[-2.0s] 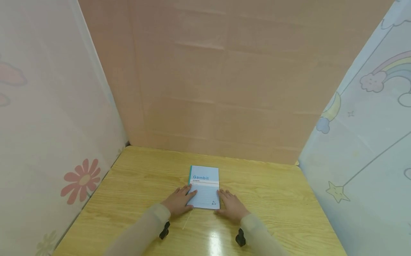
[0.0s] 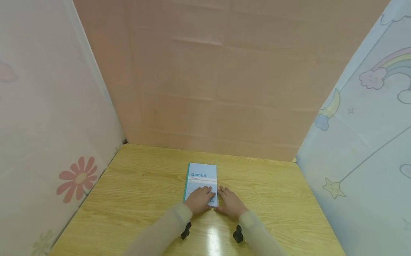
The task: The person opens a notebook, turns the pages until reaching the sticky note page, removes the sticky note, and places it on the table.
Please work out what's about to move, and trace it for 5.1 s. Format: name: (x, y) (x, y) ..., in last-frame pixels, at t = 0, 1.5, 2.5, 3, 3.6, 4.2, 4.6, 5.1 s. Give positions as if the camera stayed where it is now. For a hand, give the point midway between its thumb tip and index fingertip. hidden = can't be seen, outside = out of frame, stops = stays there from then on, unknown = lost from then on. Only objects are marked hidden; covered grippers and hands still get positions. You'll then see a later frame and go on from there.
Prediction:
light blue notebook: (201, 183) (201, 178) (194, 183) (189, 182) (188, 183) (188, 182) (187, 179) (187, 179)
left hand: (216, 204) (210, 192) (174, 185) (158, 188) (158, 199) (157, 197) (169, 178) (207, 193)

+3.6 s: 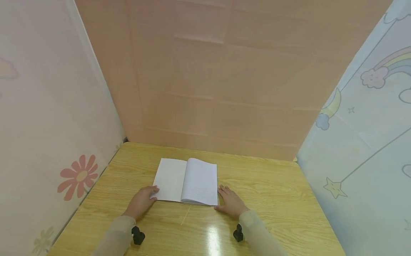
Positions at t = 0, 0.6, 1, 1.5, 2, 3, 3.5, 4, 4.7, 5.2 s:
left hand: (158, 198) (158, 196) (169, 176) (207, 192) (210, 204) (208, 205) (207, 204) (207, 205) (207, 198) (198, 188)

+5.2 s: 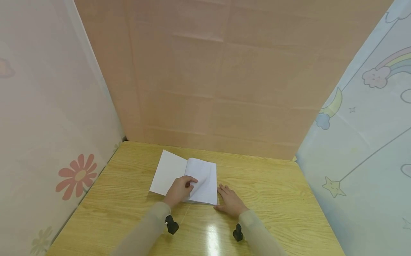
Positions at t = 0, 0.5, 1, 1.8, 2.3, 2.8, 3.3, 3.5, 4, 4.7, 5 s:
light blue notebook: (189, 174) (188, 181) stops
left hand: (198, 188) (173, 180) (162, 188) (155, 197) (154, 196) (170, 176) (204, 185) (210, 192) (211, 204) (211, 204) (212, 200)

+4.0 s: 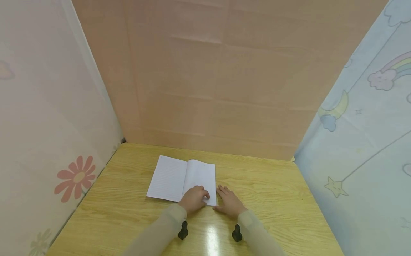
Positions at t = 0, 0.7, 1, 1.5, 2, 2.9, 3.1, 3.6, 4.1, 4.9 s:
left hand: (210, 205) (210, 205) (211, 200) (207, 195) (197, 183) (161, 184) (155, 189) (153, 197) (153, 199) (176, 179)

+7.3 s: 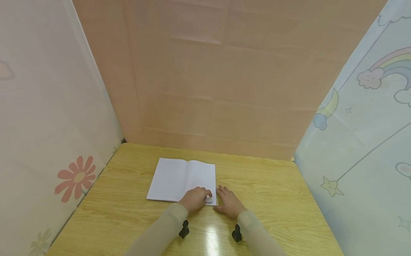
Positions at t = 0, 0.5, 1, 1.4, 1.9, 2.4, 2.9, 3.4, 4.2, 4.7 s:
light blue notebook: (185, 181) (185, 181) (185, 181) (185, 180) (186, 173) (183, 180) stops
left hand: (212, 202) (212, 202) (210, 200) (207, 195) (195, 186) (173, 183) (159, 190) (154, 198) stops

